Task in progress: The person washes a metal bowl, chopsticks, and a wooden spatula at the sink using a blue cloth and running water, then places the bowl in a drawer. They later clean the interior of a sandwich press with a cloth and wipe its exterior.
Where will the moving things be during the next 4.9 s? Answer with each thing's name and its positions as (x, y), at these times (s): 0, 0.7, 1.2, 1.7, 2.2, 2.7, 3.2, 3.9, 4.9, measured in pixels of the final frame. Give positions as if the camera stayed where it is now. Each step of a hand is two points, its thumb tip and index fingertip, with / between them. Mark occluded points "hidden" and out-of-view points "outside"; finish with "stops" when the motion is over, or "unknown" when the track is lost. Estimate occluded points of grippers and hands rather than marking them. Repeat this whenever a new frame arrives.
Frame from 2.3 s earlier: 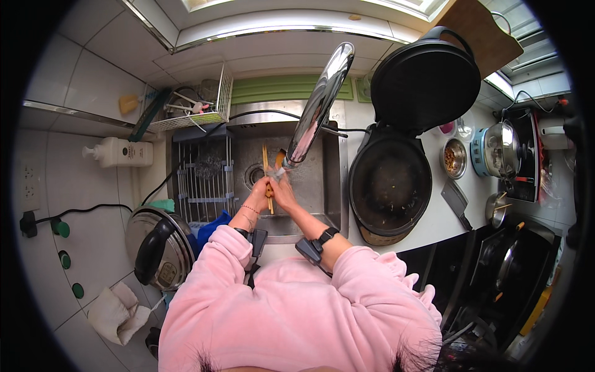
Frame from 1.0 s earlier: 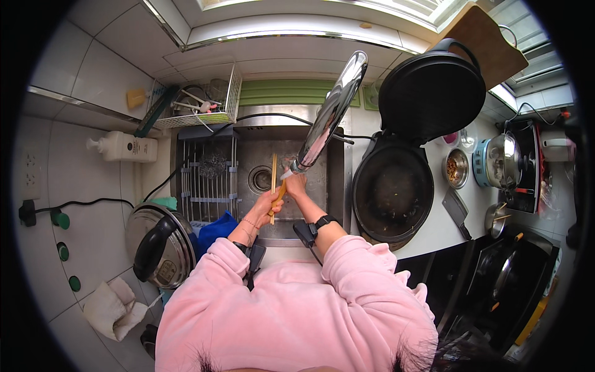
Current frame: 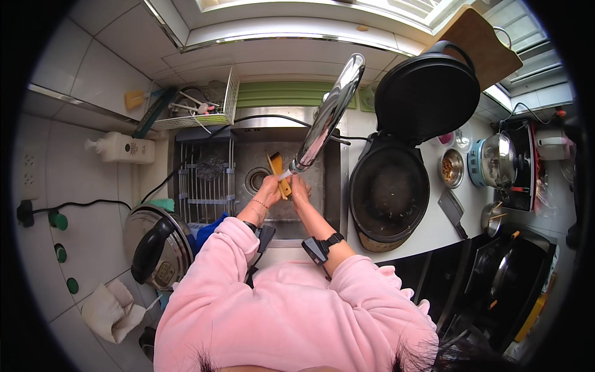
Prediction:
pair of wooden chopsticks: (276, 177) (270, 180) (274, 184) (269, 179) (264, 181) (272, 180) (268, 186) (278, 174) (277, 183)
wooden spatula: (281, 176) (289, 197) (286, 179) (278, 180) (280, 190) (284, 183) (305, 189) (298, 187) (300, 189)
left hand: (281, 175)/(286, 175) (274, 173)/(284, 174) (279, 180)/(289, 179) (269, 172)/(280, 170) (266, 176)/(275, 173) (275, 175)/(283, 174) (273, 183)/(278, 187) (284, 178)/(287, 180) (279, 178)/(283, 180)
right hand: (292, 175)/(295, 180) (296, 203)/(293, 213) (294, 196)/(294, 184) (289, 191)/(287, 182) (292, 195)/(291, 204) (295, 201)/(295, 190) (307, 199)/(310, 189) (290, 200)/(292, 206) (298, 184)/(301, 187)

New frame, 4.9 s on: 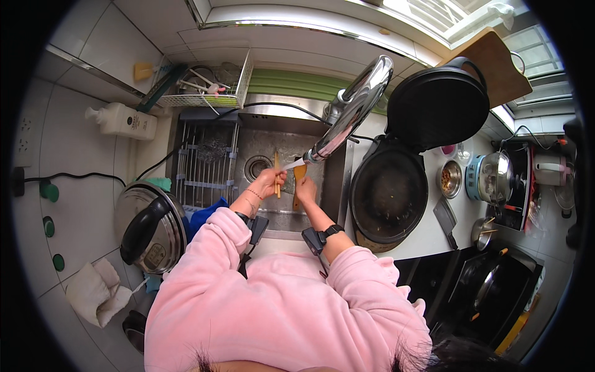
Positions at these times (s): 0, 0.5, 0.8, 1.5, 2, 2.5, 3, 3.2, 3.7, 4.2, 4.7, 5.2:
pair of wooden chopsticks: (277, 173) (260, 183) (262, 183) (274, 154) (257, 182) (235, 193) (256, 175) (265, 201) (253, 210) (259, 209) (256, 243) (229, 214)
wooden spatula: (298, 182) (284, 171) (285, 177) (281, 152) (265, 176) (243, 188) (265, 182) (271, 213) (266, 210) (266, 207) (286, 202) (233, 209)
blue cloth: (204, 219) (204, 219) (204, 219) (204, 219) (204, 219) (215, 221) (267, 194) (275, 178) (290, 187) (292, 186) (278, 198) (282, 238)
left hand: (280, 169)/(284, 171) (265, 177)/(265, 179) (266, 177)/(267, 179) (284, 157)/(287, 156) (260, 179)/(268, 182) (239, 185)/(247, 189) (259, 203)/(261, 203) (269, 210)/(271, 209) (259, 222)/(262, 226) (258, 205)/(271, 221) (261, 222)/(263, 236) (227, 222)/(246, 214)
right hand: (298, 177)/(300, 180) (282, 175)/(281, 178) (287, 180)/(279, 181) (287, 169)/(283, 162) (333, 134)/(329, 131) (228, 240)/(220, 238) (267, 201)/(267, 191) (277, 180)/(286, 163) (304, 162)/(289, 161) (298, 174)/(290, 171) (295, 173)/(285, 157) (287, 224)/(292, 207)

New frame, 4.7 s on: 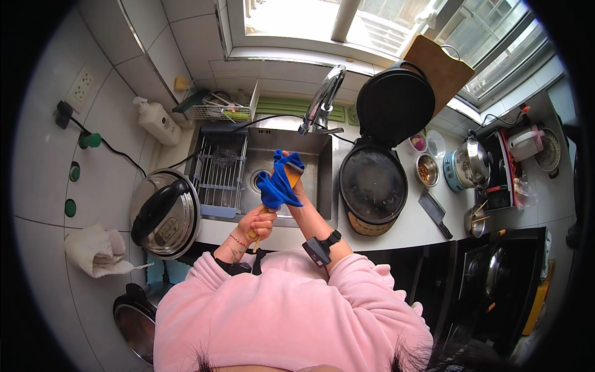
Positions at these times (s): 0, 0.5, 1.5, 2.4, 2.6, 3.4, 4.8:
pair of wooden chopsticks: (261, 219) (239, 193) (191, 226) (201, 271) (187, 256) hidden hidden
wooden spatula: (286, 181) (245, 188) (157, 174) (132, 179) (134, 181) (150, 202) (448, 247)
blue cloth: (280, 181) (284, 222) (281, 231) stops
pressure cooker lid with black handle: (165, 213) (165, 213) (165, 213) (150, 209) (151, 208) (159, 218) (195, 216)
left hand: (266, 202)/(267, 210) (238, 197)/(253, 194) (203, 246)/(207, 242) (209, 276)/(207, 266) (179, 250)/(182, 243) (175, 260)/(168, 253) (437, 247)/(434, 250)
right hand: (292, 163)/(284, 154) (287, 211)/(291, 199) (181, 194)/(177, 178) (148, 180)/(144, 169) (150, 183)/(147, 171) (167, 206)/(163, 189) (465, 244)/(458, 243)

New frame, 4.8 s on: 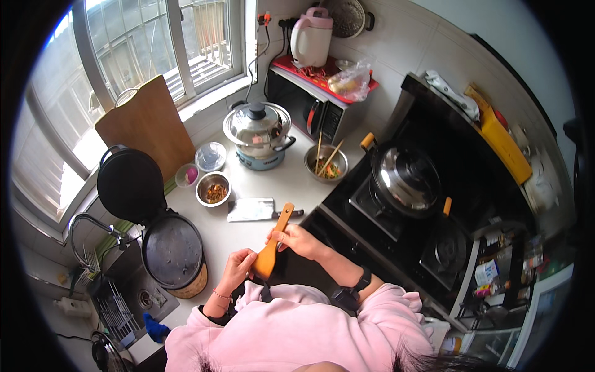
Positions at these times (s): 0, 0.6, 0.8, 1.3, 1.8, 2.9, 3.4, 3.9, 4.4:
wooden spatula: (273, 242) (283, 86) (279, 77) (265, 74) (261, 78) (256, 78) (266, 66) (259, 76) hidden
left hand: (255, 256)/(258, 261) (219, 270)/(223, 271) (221, 282)/(222, 280) (223, 271)/(224, 271) (226, 275)/(230, 275) (235, 270)/(237, 269) (234, 269)/(237, 269) (218, 274)/(225, 276) (188, 313)/(196, 321)
right hand: (273, 230)/(269, 234) (287, 72)/(282, 76) (277, 71)/(281, 71) (262, 72)/(268, 62) (257, 74)/(266, 64) (255, 74)/(257, 77) (261, 74)/(266, 68) (261, 68)/(260, 67) (197, 150)/(191, 152)

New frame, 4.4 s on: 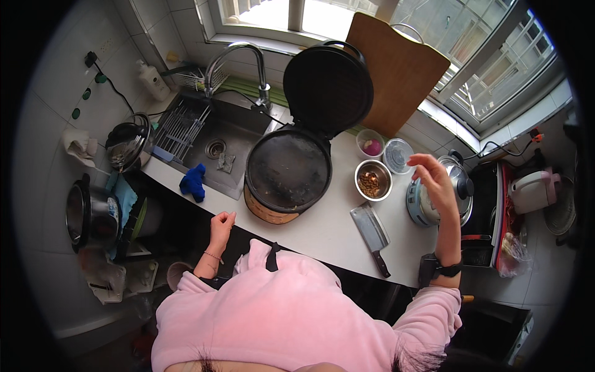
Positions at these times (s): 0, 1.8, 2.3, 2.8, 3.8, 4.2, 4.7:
black power cord with plug: (223, 91) (216, 98) (193, 58) (180, 82) (350, 2) (339, 17) (403, 43)
left hand: (234, 213)/(231, 224) (159, 105)/(158, 104) (173, 37)/(182, 36) (142, 69)/(149, 74) outside outside outside
right hand: (420, 167)/(414, 158) (217, 194)/(217, 191) (225, 191)/(226, 189) (233, 195)/(233, 189) (329, 17)/(331, 18) (323, 18)/(320, 19) (392, 45)/(389, 47)

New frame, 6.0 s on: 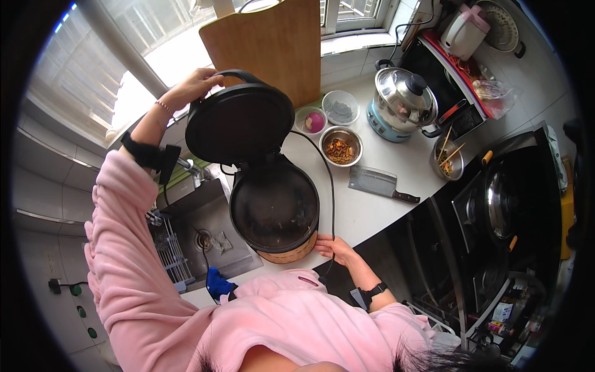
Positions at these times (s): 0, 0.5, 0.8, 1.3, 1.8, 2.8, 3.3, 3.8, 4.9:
black electric sandwich press: (260, 165) (237, 189) (214, 225) (194, 269) (185, 275) (176, 261) (176, 256) (179, 257) (191, 272)
black power cord with plug: (330, 177) (312, 184) (293, 182) (224, 199) (195, 204) (195, 204) (83, 236) (156, 322) hidden
left hand: (223, 78)/(220, 88) (166, 125)/(174, 134) (104, 214)/(117, 215) (104, 308)/(110, 301) (100, 317)/(102, 307) (95, 290)/(99, 279) (99, 284)/(105, 274) (112, 298)/(117, 283) (128, 324)/(132, 320)
right hand: (322, 241)/(316, 236) (326, 247)/(312, 232) (325, 238)/(309, 221) (258, 217)/(242, 213) (218, 210)/(208, 213) (208, 212)/(204, 210) (95, 253)/(87, 240) (180, 299)/(171, 299) (169, 236)/(166, 238)

